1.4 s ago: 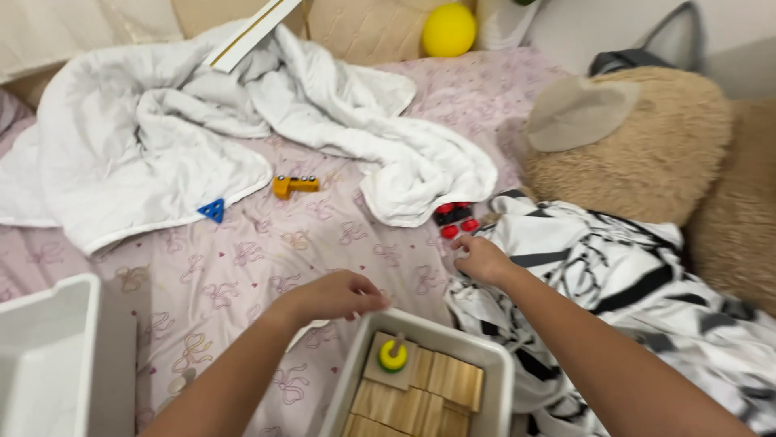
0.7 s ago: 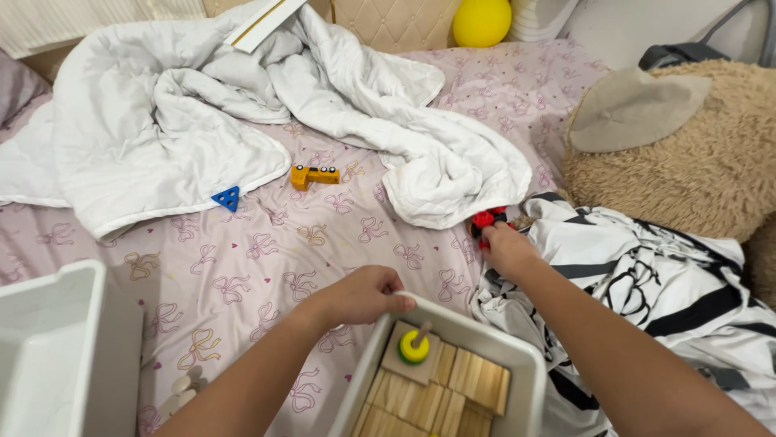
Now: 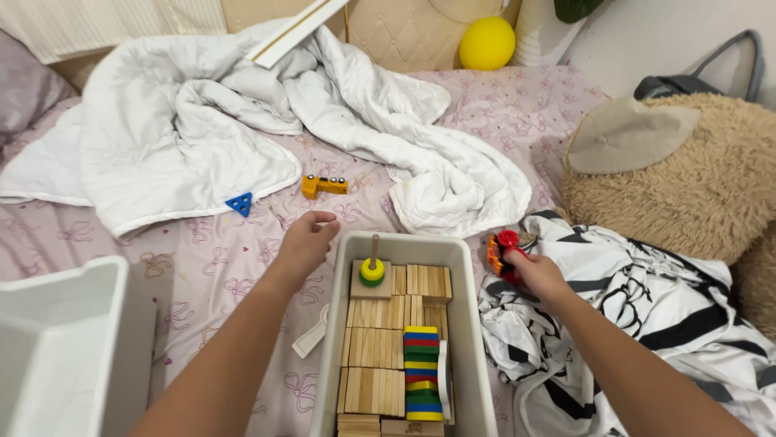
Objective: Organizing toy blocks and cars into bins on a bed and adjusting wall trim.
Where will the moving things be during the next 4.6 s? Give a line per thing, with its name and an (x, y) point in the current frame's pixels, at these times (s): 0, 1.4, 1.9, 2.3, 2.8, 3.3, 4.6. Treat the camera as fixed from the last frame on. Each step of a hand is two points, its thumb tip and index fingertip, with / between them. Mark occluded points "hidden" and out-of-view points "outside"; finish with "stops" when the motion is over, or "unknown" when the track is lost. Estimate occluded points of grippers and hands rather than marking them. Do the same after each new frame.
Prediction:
orange toy truck with red wheels: (503, 254) outside outside outside stops
small grey toy piece: hidden hidden hidden (83, 359) (50, 421) outside outside
left hand: (337, 225)/(334, 220) (4, 413)/outside (68, 421)/(51, 412) (19, 390)/(68, 356) outside (180, 321)/(184, 316) (269, 203)/(247, 190)
right hand: (508, 254)/(511, 269) (157, 399)/(151, 373) (203, 407)/(208, 380) (8, 426)/outside (258, 371)/(258, 360) (320, 359)/(311, 353) (309, 250)/(305, 250)

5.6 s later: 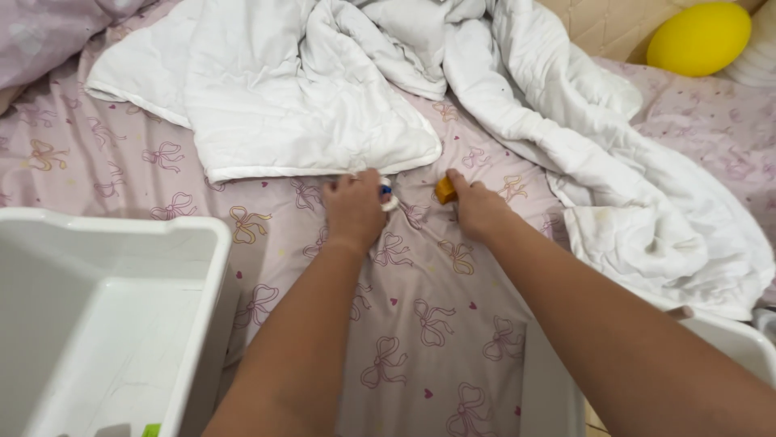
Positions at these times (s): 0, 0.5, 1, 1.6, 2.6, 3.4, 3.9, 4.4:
yellow toy truck: (451, 191) (466, 275) (164, 308) outside stops
blue triangle block: (384, 191) (281, 204) outside hidden outside outside outside outside
white toy wrench: (388, 200) (397, 248) (67, 139) (260, 285) (247, 370) (82, 421) stops
left hand: (389, 193)/(371, 180) (385, 253)/(384, 248) (67, 176)/(61, 161) (264, 371)/(276, 333) (133, 321)/(162, 277) outside outside outside
right hand: (460, 206)/(454, 166) (470, 309)/(457, 252) (71, 371)/(129, 294) outside/(263, 412) outside outside outside outside

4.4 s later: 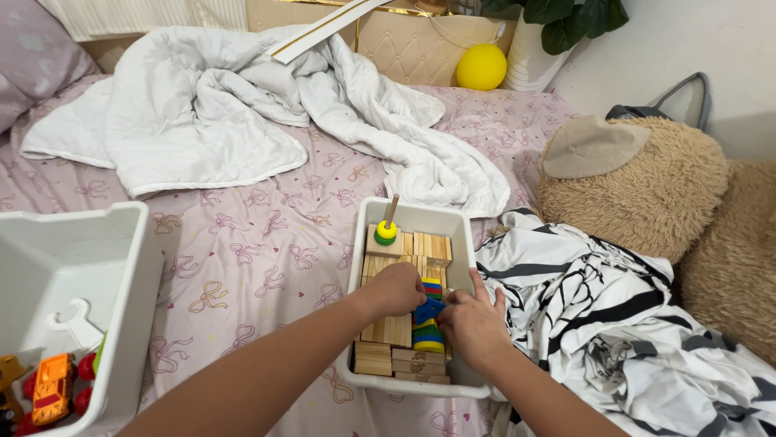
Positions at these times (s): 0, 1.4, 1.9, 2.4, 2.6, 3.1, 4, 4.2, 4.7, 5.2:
blue triangle block: (428, 311) (436, 325) (438, 330) (440, 330) (438, 325) (448, 323) (420, 313) (420, 326) (437, 321) hidden
stack of colorful round blocks: (428, 341) (428, 341) (428, 341) (428, 341) (428, 341) (428, 341) (439, 341) (444, 341) stops
left hand: (423, 301)/(418, 298) (420, 327)/(422, 319) (425, 330)/(430, 326) (425, 332)/(426, 327) (424, 327)/(426, 319) (439, 320)/(442, 314) (414, 306)/(411, 298) (419, 320)/(414, 311) (429, 329)/(425, 320) (439, 320)/(431, 317)
right hand: (444, 329)/(437, 322) (447, 333)/(444, 322) (448, 332)/(451, 321) (441, 320)/(450, 318) (455, 316)/(444, 311) (469, 297)/(466, 272) (448, 359)/(440, 328) (455, 358)/(445, 328) stops

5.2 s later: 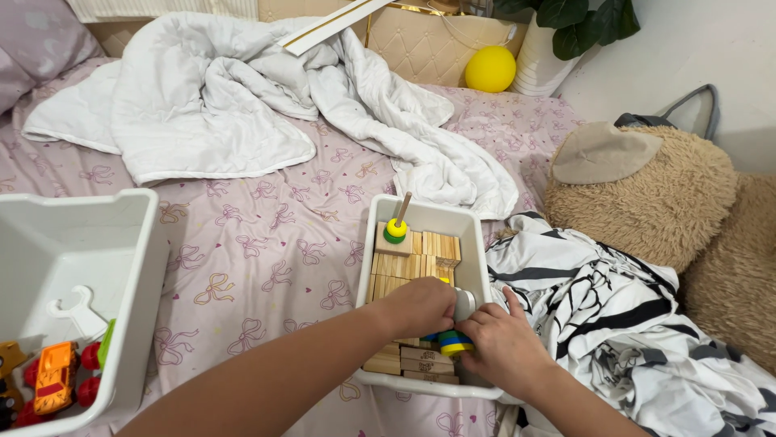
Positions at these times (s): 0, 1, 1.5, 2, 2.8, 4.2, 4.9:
left hand: (449, 322)/(441, 319) (430, 329)/(435, 321) (422, 337)/(432, 324) (427, 354)/(444, 335) (440, 314)/(452, 311) (429, 320)/(447, 312) (450, 306)/(450, 308)
right hand: (470, 360)/(460, 327) (449, 353)/(444, 327) (457, 352)/(457, 337) (467, 353)/(451, 335) (459, 357)/(457, 332) stops

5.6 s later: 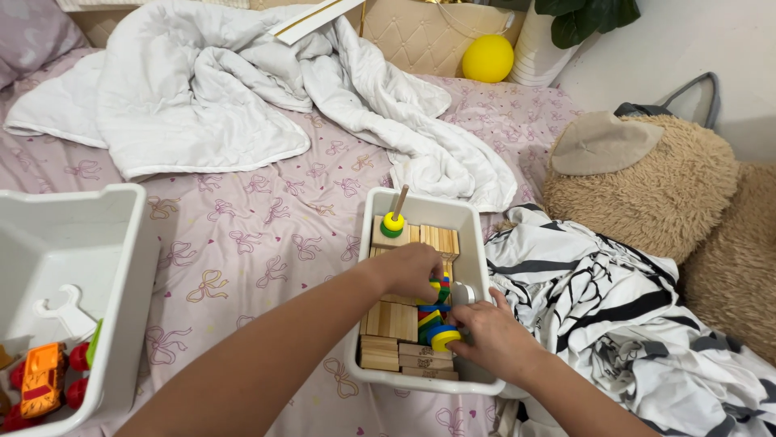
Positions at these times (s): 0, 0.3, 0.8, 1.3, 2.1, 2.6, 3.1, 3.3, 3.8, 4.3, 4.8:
yellow square block: (434, 288) (429, 283) (420, 262) (426, 279) (437, 275) stops
stack of colorful round blocks: (444, 339) (438, 331) (434, 331) (445, 337) (445, 337) (446, 335) (447, 334) (443, 333) (441, 331) (348, 360) (348, 360)
left hand: (434, 299)/(436, 282) (426, 288)/(431, 271) (420, 267)/(422, 249) (423, 284)/(431, 265) (452, 331)/(475, 331) (444, 346)/(444, 325) (437, 346)/(444, 326) (434, 345)/(442, 324) (432, 351)/(418, 316) (380, 269)/(375, 245) (366, 282)/(358, 277)
right hand: (455, 347)/(453, 325) (448, 342)/(450, 320) (449, 344)/(437, 307) (451, 340)/(448, 324) (485, 313)/(486, 290) (469, 362)/(461, 345) (468, 376)/(474, 348) (467, 376)/(474, 342) (478, 318)/(463, 297) (490, 304)/(489, 295) (480, 308)/(477, 299)

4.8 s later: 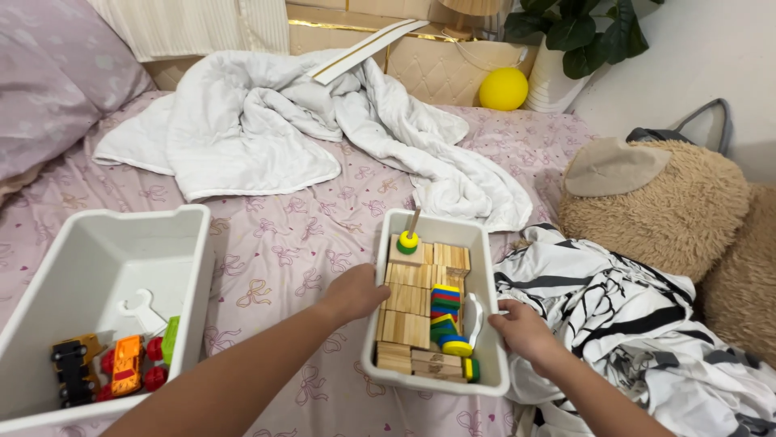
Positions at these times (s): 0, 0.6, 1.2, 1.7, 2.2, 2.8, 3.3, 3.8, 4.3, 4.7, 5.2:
white bin of wooden blocks: (435, 302) (358, 309) (353, 311) (343, 339) (200, 295) outside outside outside outside outside outside
white bin for toy cars: (112, 316) (112, 316) (112, 316) (112, 316) (112, 316) (112, 316) (159, 357) (79, 429) outside outside outside
left hand: (386, 289)/(379, 285) (307, 299)/(296, 294) (305, 326)/(292, 325) (280, 351)/(285, 330) (158, 287)/(160, 269) outside (41, 323)/(45, 296) outside outside outside (5, 251)/outside
right hand: (492, 316)/(490, 309) (419, 312)/(421, 304) (416, 304)/(417, 304) (406, 346)/(408, 327) (333, 265)/(336, 243) (186, 268)/(190, 255) (201, 274)/(213, 258) (127, 336)/(151, 310) (107, 368)/(130, 359) (173, 357)/(183, 338) (217, 330)/(220, 323)

